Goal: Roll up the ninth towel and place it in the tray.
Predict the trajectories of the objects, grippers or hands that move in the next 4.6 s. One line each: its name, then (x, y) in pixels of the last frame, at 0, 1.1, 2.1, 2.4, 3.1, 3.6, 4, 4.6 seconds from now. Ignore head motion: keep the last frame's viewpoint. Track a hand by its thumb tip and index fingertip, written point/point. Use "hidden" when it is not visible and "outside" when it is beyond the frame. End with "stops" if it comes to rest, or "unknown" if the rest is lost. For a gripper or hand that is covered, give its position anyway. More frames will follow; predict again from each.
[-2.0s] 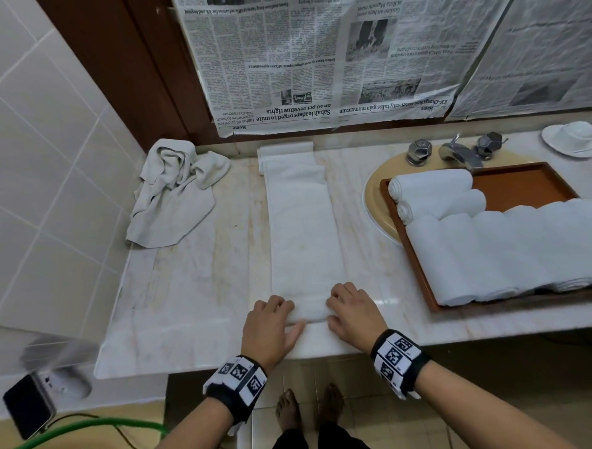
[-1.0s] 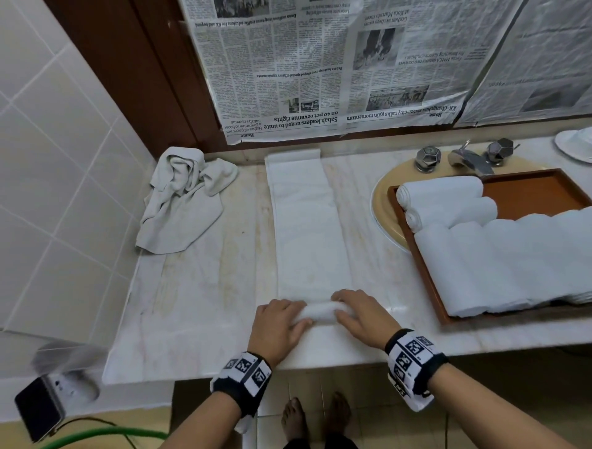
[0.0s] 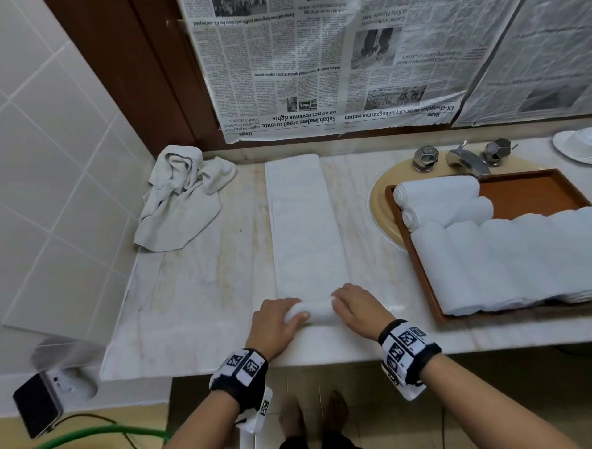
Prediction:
white towel, folded strip then rolled: (307, 246) (305, 254) (312, 263) (312, 266) (310, 275) (311, 276) (313, 279) (316, 285)
left hand: (308, 310)/(303, 302) (307, 303)/(300, 300) (313, 321)/(311, 309) (316, 324)/(311, 301) (314, 336)/(307, 306) (314, 325)/(305, 295) (315, 317)/(308, 294) (313, 322)/(305, 288)
right hand: (332, 301)/(332, 305) (334, 328)/(331, 310) (327, 315)/(327, 301) (325, 320)/(329, 310) (322, 325)/(327, 309) (321, 314)/(325, 302) (324, 323)/(328, 302) (323, 318)/(324, 296)

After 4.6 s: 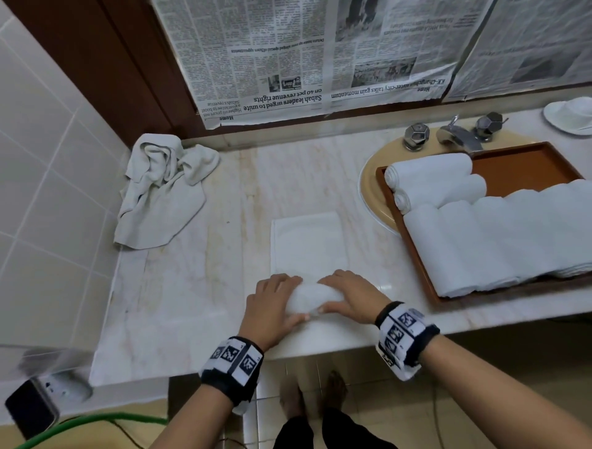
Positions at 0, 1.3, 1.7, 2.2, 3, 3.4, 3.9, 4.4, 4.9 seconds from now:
white towel, folded strip then rolled: (309, 275) (304, 282) (309, 291) (306, 290) (314, 274) (316, 289) (357, 238) (518, 169) (507, 170)
left hand: (308, 312)/(298, 278) (312, 307)/(304, 284) (309, 321)/(299, 286) (304, 311)/(298, 278) (306, 297)/(293, 273) (305, 310)/(293, 283) (350, 243)/(348, 222) (522, 176)/(517, 150) (502, 176)/(495, 153)
right hand: (318, 308)/(318, 285) (319, 315)/(319, 278) (315, 308)/(324, 292) (315, 302)/(316, 280) (318, 284)/(329, 251) (317, 303)/(336, 291) (370, 250)/(375, 232) (556, 176)/(545, 156) (531, 169)/(520, 155)

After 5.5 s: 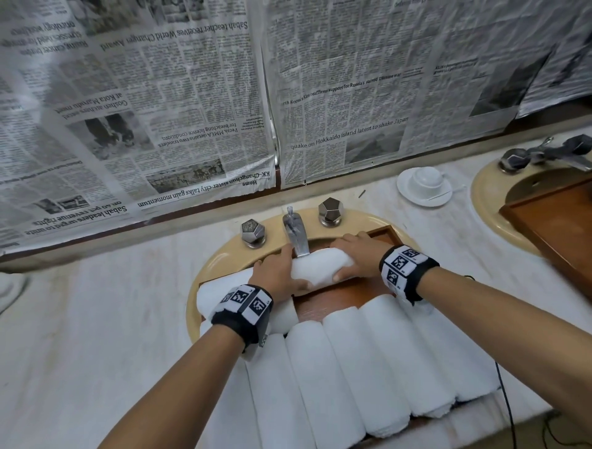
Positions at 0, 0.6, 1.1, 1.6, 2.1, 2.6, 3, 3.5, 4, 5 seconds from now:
white towel, folded strip then rolled: (320, 267) (335, 275) (325, 271) (321, 272) (334, 269) (334, 269) (334, 269) (333, 273) (329, 268) (335, 273)
left hand: (311, 284)/(293, 253) (310, 266)/(295, 277) (297, 266)/(292, 264) (300, 263)/(292, 266) (248, 277)/(229, 274) (248, 285)/(229, 278) (247, 286)/(227, 280) (312, 302)/(300, 265) (304, 291)/(294, 264) (92, 346)/(80, 320)
right hand: (333, 280)/(331, 249) (329, 259)/(352, 266) (329, 260)/(328, 251) (325, 260)/(320, 247) (397, 251)/(419, 241) (391, 278)/(419, 270) (394, 282)/(422, 273) (361, 290)/(372, 258) (356, 278)/(366, 251) (124, 352)/(139, 298)

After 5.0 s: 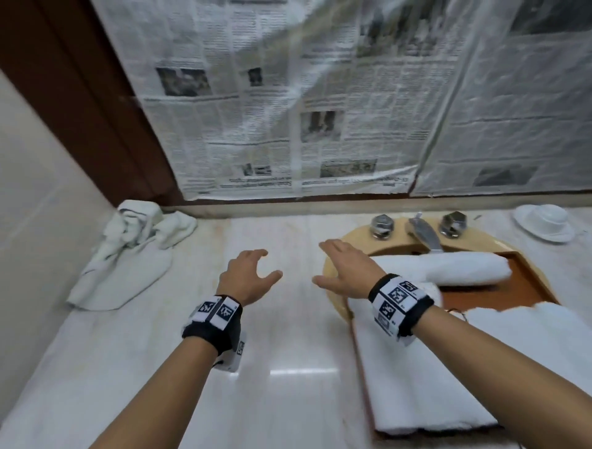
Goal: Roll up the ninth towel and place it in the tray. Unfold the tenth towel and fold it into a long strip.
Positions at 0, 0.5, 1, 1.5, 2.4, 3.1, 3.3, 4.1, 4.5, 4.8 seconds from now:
off-white towel, crumpled then spread: (130, 252) (130, 252) (153, 256) (192, 275) (217, 356) (235, 347) (242, 351) (230, 427) outside (217, 396)
left hand: (280, 270)/(265, 252) (138, 291)/(129, 272) (122, 296)/(125, 292) (108, 299)/(109, 299) (88, 364)/(90, 367) (94, 360)/(97, 358) (113, 375)/(118, 374) outside/(149, 430) outside (3, 438)/outside
right hand: (314, 276)/(321, 243) (163, 276)/(178, 250) (145, 279)/(141, 272) (150, 301)/(171, 284) (216, 343)/(201, 343) (236, 336)/(249, 343) (249, 334)/(259, 336) outside outside (299, 381)/(305, 392)

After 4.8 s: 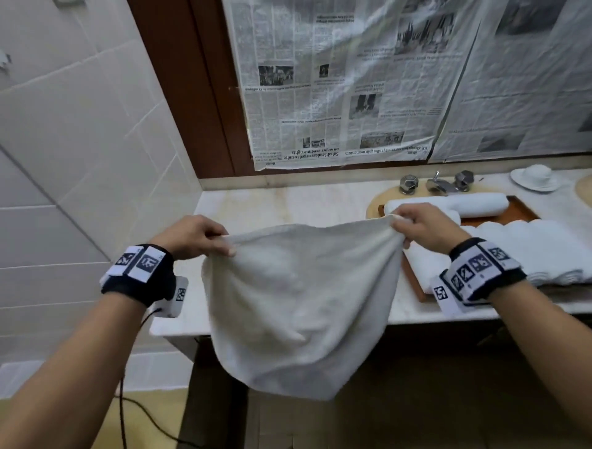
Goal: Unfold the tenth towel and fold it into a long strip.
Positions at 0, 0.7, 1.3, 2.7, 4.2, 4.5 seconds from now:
off-white towel, crumpled then spread: (301, 301) (294, 286) (281, 244) (297, 236) (310, 233) (295, 224)
left hand: (233, 252)/(225, 249) (196, 222)/(194, 224) (177, 138)/(170, 144) (246, 198)/(236, 186) (345, 185)/(342, 185) (317, 169)/(314, 169)
right hand: (393, 221)/(396, 228) (396, 206)/(399, 211) (399, 130)/(406, 134) (346, 183)/(351, 176) (357, 215)/(362, 216) (329, 194)/(334, 196)

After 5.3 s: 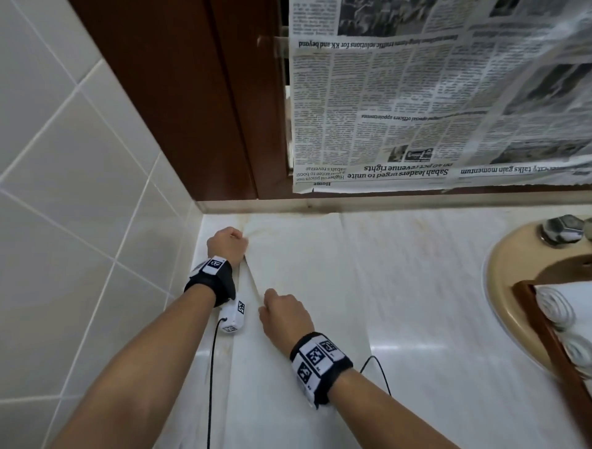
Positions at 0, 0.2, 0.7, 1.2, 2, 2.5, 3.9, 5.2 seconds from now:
off-white towel, crumpled then spread: (296, 338) (288, 342) (336, 357) (369, 358) (367, 373) (354, 391) (357, 323) (387, 371)
left hand: (242, 241)/(244, 239) (243, 239)/(240, 240) (298, 258)/(293, 241) (318, 253)/(303, 246) (310, 293)/(303, 306) (294, 291)/(291, 287) (322, 236)/(315, 218) (346, 276)/(338, 255)
right hand: (264, 306)/(272, 307) (289, 306)/(295, 298) (380, 314)/(386, 288) (411, 309)/(418, 293) (312, 410)/(323, 421) outside/(303, 426) (395, 241)/(402, 222) (403, 280)/(402, 254)

